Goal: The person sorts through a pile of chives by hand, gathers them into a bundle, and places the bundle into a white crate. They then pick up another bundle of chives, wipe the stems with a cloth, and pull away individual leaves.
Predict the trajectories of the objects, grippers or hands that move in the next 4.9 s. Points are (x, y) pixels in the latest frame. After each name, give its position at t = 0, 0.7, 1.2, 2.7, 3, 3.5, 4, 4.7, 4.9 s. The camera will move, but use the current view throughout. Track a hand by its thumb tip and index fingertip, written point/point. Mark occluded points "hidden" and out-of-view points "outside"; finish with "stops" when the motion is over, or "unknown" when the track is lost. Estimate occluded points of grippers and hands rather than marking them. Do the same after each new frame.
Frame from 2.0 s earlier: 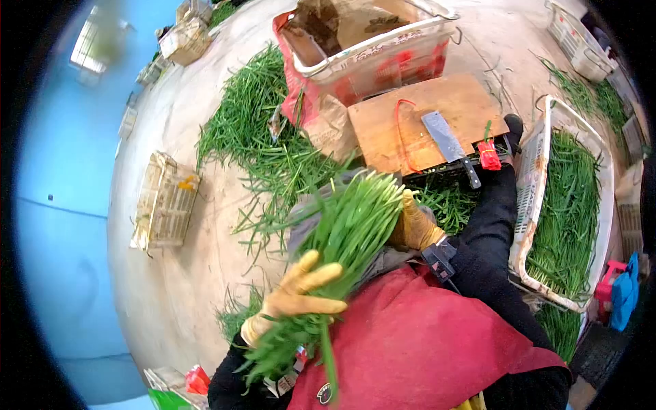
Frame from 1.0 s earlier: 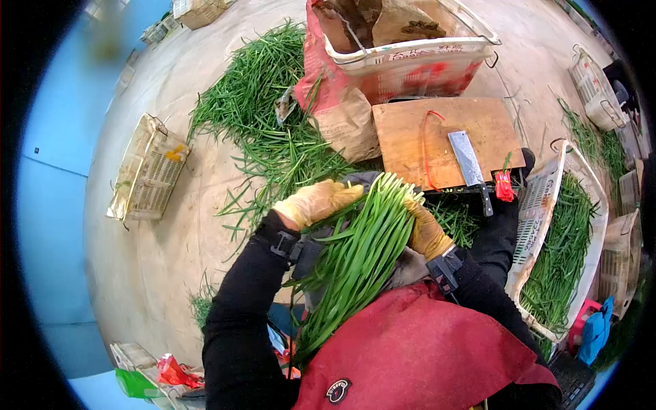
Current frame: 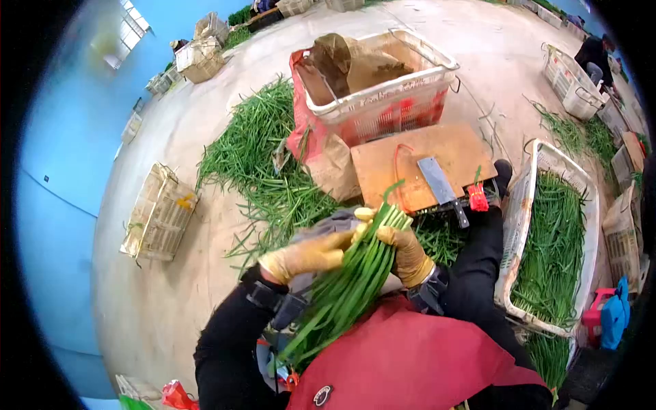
bundle of green chives: (354, 277) (385, 273) (378, 269) (363, 259) (365, 254) (357, 263) (376, 262) (374, 254) (376, 254)
single chive leaf: (386, 200) (415, 197) (459, 212) hidden hidden hidden hidden hidden hidden
left hand: (351, 259)/(374, 226) (390, 294)/(402, 268) (384, 292)/(395, 264) (375, 280)/(380, 248) (377, 264)/(365, 221) (353, 234)/(366, 233) (373, 258)/(389, 255) (382, 263)/(389, 240) (382, 264)/(389, 239)
right hand: (383, 230)/(362, 212) (414, 207)/(394, 203) (453, 230)/(447, 223) (435, 255)/(424, 256) (385, 222)/(374, 213) (390, 246)/(374, 220) (400, 254)/(383, 230) (402, 219)/(407, 215) (434, 202)/(437, 201)

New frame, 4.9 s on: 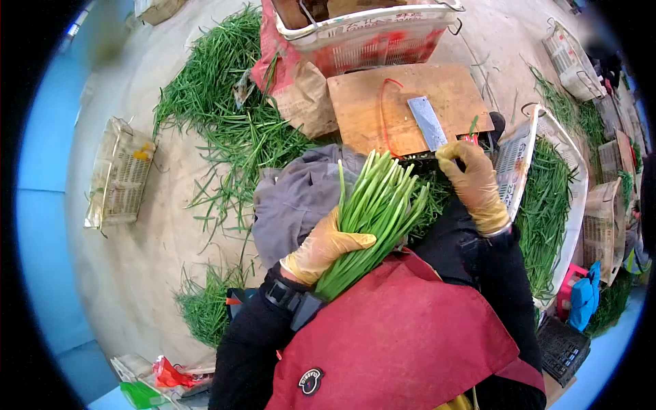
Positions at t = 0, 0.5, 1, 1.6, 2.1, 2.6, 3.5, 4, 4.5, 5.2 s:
bundle of green chives: (369, 223) (369, 223) (371, 225) (371, 227) (373, 228) (373, 231) (376, 233) (373, 228) (372, 230) (364, 240)
left hand: (380, 240)/(384, 202) (384, 240)/(384, 204) (381, 239)/(380, 203) (357, 208)/(378, 204) (366, 213)/(381, 208) (370, 214)/(384, 210) (377, 218)/(387, 213) (368, 214)/(382, 212) (364, 214)/(380, 208) (372, 208)/(363, 217)
right hand: (442, 159)/(446, 158) (392, 196)/(399, 190) (398, 179)/(405, 179) (440, 184)/(434, 173) (382, 177)/(381, 162) (393, 186)/(388, 171) (396, 182)/(387, 168) (434, 150)/(430, 155) (417, 202)/(380, 175) (397, 183)/(361, 155)

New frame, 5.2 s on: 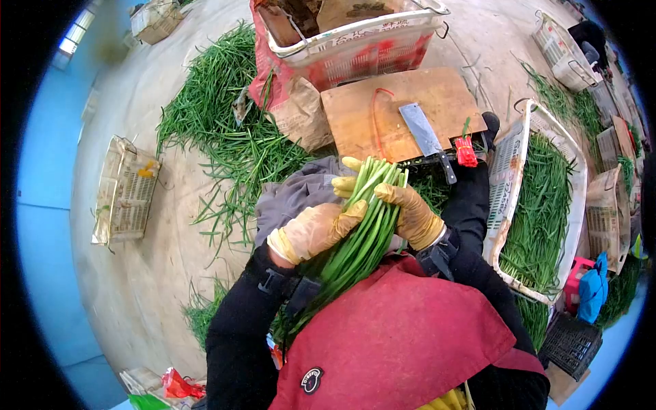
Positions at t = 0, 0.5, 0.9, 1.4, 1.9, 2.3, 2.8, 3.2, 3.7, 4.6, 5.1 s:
bundle of green chives: (357, 244) (346, 254) (357, 249) (481, 189) (485, 194) (430, 183) (306, 82) (326, 89) (320, 101) (371, 106) (373, 128)
cleaver with black handle: (424, 135) (424, 135) (424, 135) (424, 135) (424, 135) (424, 135) (424, 135) (435, 102) (453, 97) (454, 110) (454, 110)
red tie strip: (374, 121) (374, 121) (374, 121) (374, 121) (374, 121) (374, 121) (374, 121) (374, 121) (374, 121) (408, 120) (416, 115)
left hand: (362, 213)/(356, 222) (365, 181)/(364, 173) (424, 220)/(435, 138) (306, 236)/(312, 218) (446, 261)/(462, 164) (447, 192)/(433, 129) (331, 75)/(316, 48) (346, 84)/(334, 58) (339, 89)/(329, 67) (381, 88)/(398, 70) (403, 135)/(404, 93)
right hand: (382, 187)/(350, 164) (375, 195)/(356, 181) (414, 180)/(395, 159) (579, 195)/(577, 175) (558, 190)/(561, 163) (473, 157)/(471, 122) (437, 149)/(448, 130) (445, 140)/(447, 128) (470, 125)/(471, 112) (420, 135)/(412, 130) (412, 146)/(416, 149)

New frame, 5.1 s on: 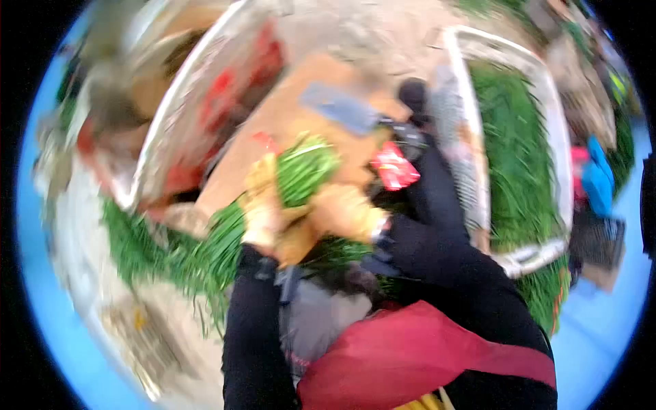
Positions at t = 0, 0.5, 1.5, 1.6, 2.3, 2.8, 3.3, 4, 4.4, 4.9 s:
bundle of green chives: (272, 200) (255, 187) (236, 193) stops
bundle of green chives: hidden hidden hidden hidden (541, 181) (571, 188) (558, 197) (530, 205) (528, 205) (485, 227)
left hand: (302, 206)/(269, 158) (303, 214)/(276, 157) (334, 254)/(297, 209) (332, 254)/(298, 210) (319, 260)/(287, 222) (309, 259)/(279, 224) (462, 269)/(464, 240) (503, 283)/(505, 272) (487, 235)/(487, 211) (492, 306)/(523, 251)
right hand: (321, 213)/(328, 212) (513, 209)/(512, 193) (533, 230)/(545, 225) (531, 229)/(541, 224) (533, 224)/(543, 217) (570, 228)/(571, 217) (527, 266)/(531, 250) (505, 291)/(503, 260) (511, 296)/(507, 260) (493, 327)/(491, 277)

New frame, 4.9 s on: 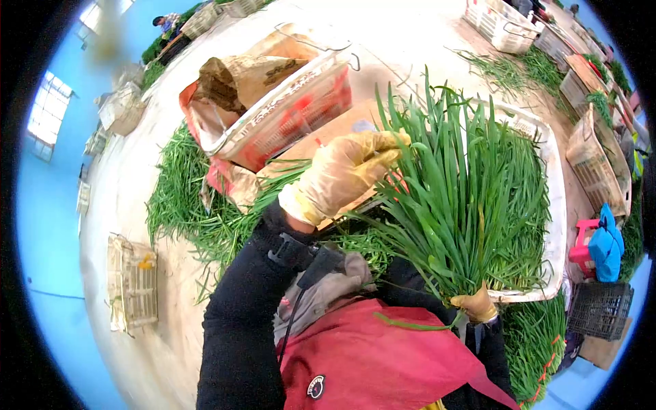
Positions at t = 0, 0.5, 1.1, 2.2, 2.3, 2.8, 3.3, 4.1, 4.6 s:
bundle of green chives: (446, 210) (413, 213) (400, 212) (386, 216) (376, 222) (349, 230) (262, 253) (258, 243) (255, 241)
left hand: (392, 160)/(407, 140) (354, 205)/(362, 170) (339, 197)/(343, 182) (309, 208)/(315, 202) (302, 207)/(307, 200) (263, 237)/(266, 228) (201, 286)/(201, 276) (215, 302)/(217, 297) (188, 279)/(184, 269)
right hand: (451, 303)/(456, 265) (430, 310)/(429, 272) (424, 315)/(426, 264) (411, 311)/(410, 274) (406, 316)/(406, 274) (378, 301)/(369, 282) (310, 297)/(303, 277) (292, 293)/(295, 268) (285, 294)/(288, 269)

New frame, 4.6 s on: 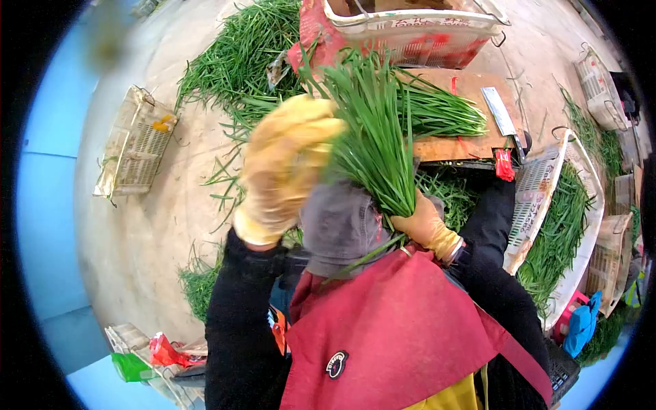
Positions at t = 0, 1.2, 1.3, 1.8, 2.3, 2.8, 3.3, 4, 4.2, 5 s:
bundle of green chives: (377, 138) (378, 144) (377, 144) (377, 142) (372, 144) (360, 142) (339, 128) (325, 144) (318, 151) (298, 165)
left hand: (327, 143)/(336, 124) (340, 110)/(341, 119) (346, 119)/(338, 120) (351, 143)/(350, 117) (329, 123)/(325, 109) (284, 177)/(289, 171) (323, 133)/(344, 128) (292, 134)/(322, 111) (285, 147)/(324, 108) (253, 163)/(302, 133)
right hand: (390, 216)/(398, 188) (391, 221)/(394, 187) (390, 220)/(393, 186) (390, 220)/(394, 187) (390, 219)/(392, 187) (389, 220)/(396, 186) (396, 220)/(400, 175) (402, 231)/(397, 180) (396, 239)/(397, 178) (489, 106)/(465, 86)

